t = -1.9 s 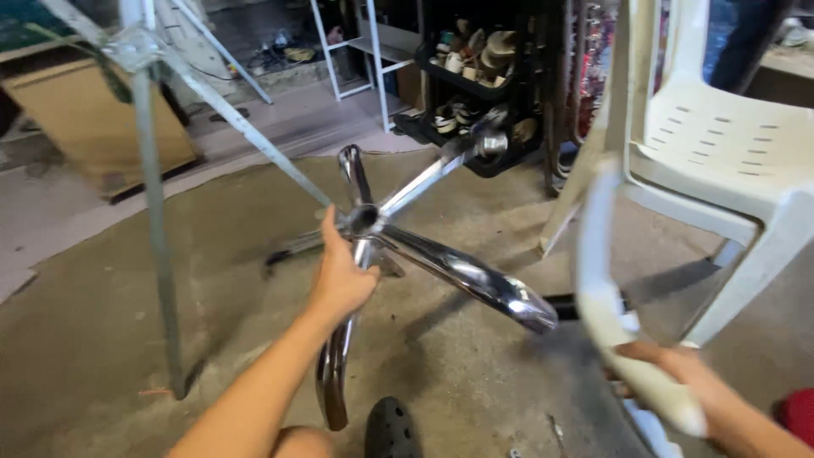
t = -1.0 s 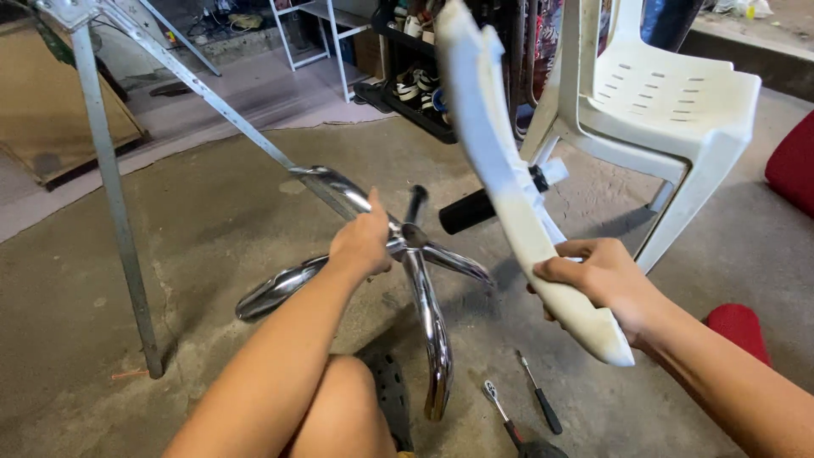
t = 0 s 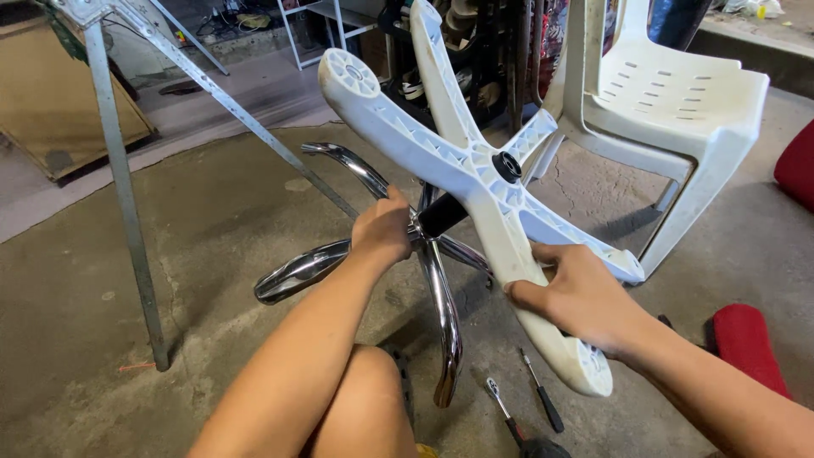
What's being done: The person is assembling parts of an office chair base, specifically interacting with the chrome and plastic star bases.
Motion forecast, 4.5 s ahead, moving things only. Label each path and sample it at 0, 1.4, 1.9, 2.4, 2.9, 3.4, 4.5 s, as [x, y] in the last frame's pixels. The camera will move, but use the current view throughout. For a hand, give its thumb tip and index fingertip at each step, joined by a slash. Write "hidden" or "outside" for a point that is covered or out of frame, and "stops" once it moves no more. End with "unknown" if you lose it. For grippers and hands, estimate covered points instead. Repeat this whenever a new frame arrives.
chrome five-star chair base: [417, 229] [378, 238] [317, 231] [267, 208] [301, 181] [441, 217] [512, 250]
white plastic five-star chair base: [496, 176] [516, 231] [482, 251] [504, 253] [499, 278] [521, 304] [513, 355]
left hand: [400, 245]/[388, 200] [363, 264]/[349, 220] [307, 264]/[276, 217] [260, 251]/[229, 200] [302, 227]/[279, 175] [422, 243]/[428, 201] [483, 277]/[497, 238]
right hand: [505, 287]/[515, 269] [538, 262]/[520, 272] [505, 266]/[494, 279] [512, 319]/[522, 324] [502, 359]/[522, 347] [487, 390]/[533, 377] [565, 341]/[591, 317]

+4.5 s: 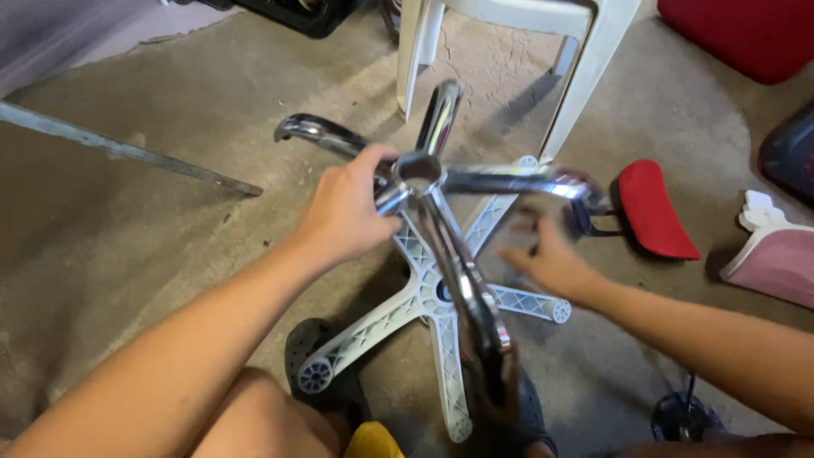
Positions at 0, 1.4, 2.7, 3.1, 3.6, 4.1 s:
chrome five-star chair base: [418, 173] [532, 186] [494, 287] [467, 277] [464, 270] [458, 269]
white plastic five-star chair base: [440, 291] [440, 291] [440, 291] [440, 291] [440, 291] [444, 268]
left hand: [392, 220]/[396, 161] [509, 221]/[490, 199] [389, 293]/[386, 274] [400, 321]/[369, 277] [408, 291]/[375, 271] [398, 181]/[375, 206]
right hand: [500, 252]/[522, 212] [542, 139]/[557, 170] [521, 319]/[524, 299] [473, 314]/[486, 303] [471, 304]/[482, 289] [472, 298]/[480, 281]

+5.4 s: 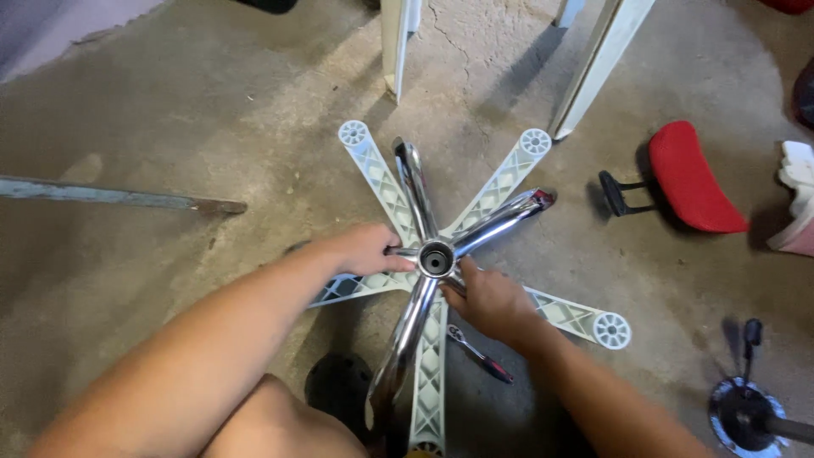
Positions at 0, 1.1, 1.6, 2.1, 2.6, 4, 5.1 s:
chrome five-star chair base: [436, 260] [442, 266] [442, 268] [441, 269] [447, 268] outside [743, 202]
left hand: [414, 271]/[390, 263] [402, 290]/[415, 259] [402, 288]/[418, 258] [390, 291]/[386, 266] [383, 279]/[388, 259] [359, 296]/[419, 261] [375, 304]/[408, 269]
right hand: [448, 291]/[466, 273] [462, 300]/[476, 285] [461, 309]/[472, 293] [457, 313]/[468, 288] [459, 308]/[469, 287] [808, 238]/[803, 248] [701, 221]/[730, 234]

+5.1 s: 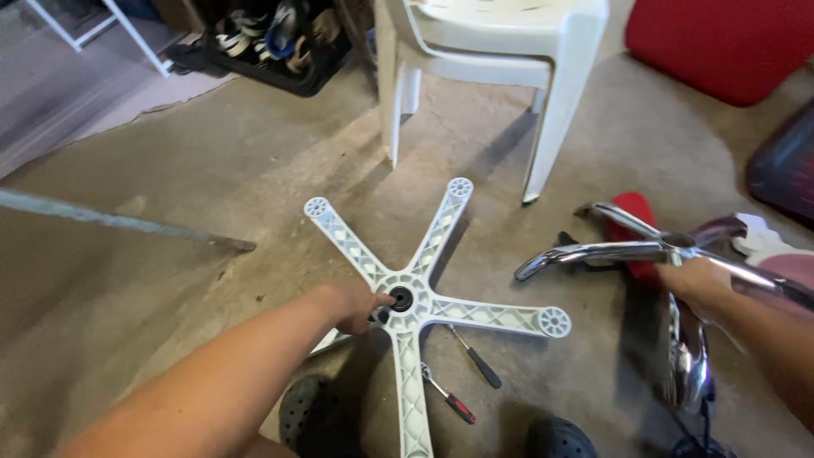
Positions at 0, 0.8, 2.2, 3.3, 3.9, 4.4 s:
chrome five-star chair base: [678, 246] [645, 290] [641, 297] stops
white plastic five-star chair base: [401, 299] [398, 296] [401, 294] [407, 286] [412, 284] [396, 301]
left hand: [359, 329]/[390, 301] [344, 333]/[353, 308] [275, 374]/[285, 355] [285, 360]/[286, 329] [279, 343]/[288, 318] [261, 376]/[276, 342]
right hand: [656, 265]/[685, 279] [621, 319]/[631, 319] [504, 332]/[498, 304] [508, 330]/[502, 298] [443, 340]/[418, 268] [462, 321]/[431, 282]

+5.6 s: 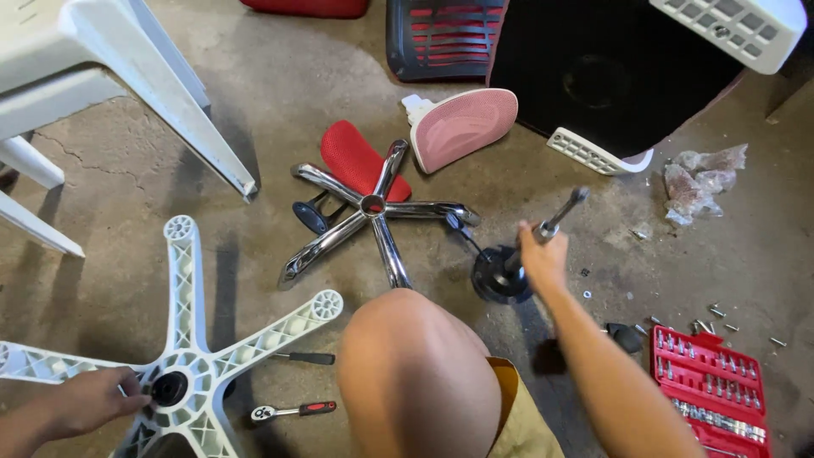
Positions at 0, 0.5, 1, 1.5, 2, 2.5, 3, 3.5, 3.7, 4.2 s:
chrome five-star chair base: [373, 205] [373, 205] [373, 205] [373, 205] [369, 208] [397, 156] [459, 94] [597, 195] [581, 203] [537, 234]
white plastic five-star chair base: [170, 388] [172, 381] [171, 378] [170, 381] [202, 366] stops
gas lift cylinder with black seat plate and lever: [511, 266] [577, 190] [506, 244] [496, 264] stops
left hand: [147, 401]/[131, 403] [176, 349]/[170, 350] [179, 358]/[149, 372] [176, 355]/[166, 362] [225, 305]/[216, 285] [225, 290]/[220, 268] [339, 244]/[313, 158] [420, 248]/[407, 221] [413, 251]/[409, 234] [411, 273]/[399, 252]
right hand: [522, 225]/[521, 238] [608, 117]/[623, 134] [506, 204]/[511, 216] [501, 237]/[518, 239] [375, 271]/[390, 274] [408, 234]/[413, 239] [491, 206]/[458, 182] [590, 312]/[565, 285] [572, 313]/[552, 287] [528, 324]/[514, 305]

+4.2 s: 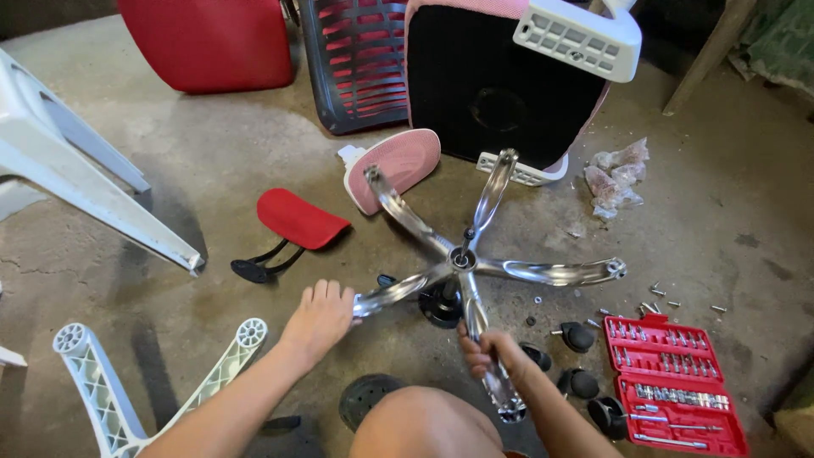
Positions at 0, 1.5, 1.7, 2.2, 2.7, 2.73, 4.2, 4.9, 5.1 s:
chrome five-star chair base: [463, 260] [454, 286] [455, 289] [450, 292] [451, 288] [452, 289] [484, 231] [301, 180] [297, 199]
left hand: [358, 320]/[341, 302] [283, 344]/[271, 338] [276, 347]/[266, 341] [277, 346]/[265, 339] [275, 351]/[263, 337] [275, 351]/[264, 337] [213, 385]/[200, 369] [94, 452]/[90, 434] outside
right hand: [482, 348]/[467, 330] [471, 362]/[472, 374] [470, 364]/[470, 378] [394, 379]/[409, 394] [418, 383]/[431, 361] [420, 387]/[434, 362] [476, 314]/[492, 313] [318, 246]/[327, 244] [316, 251]/[332, 256]

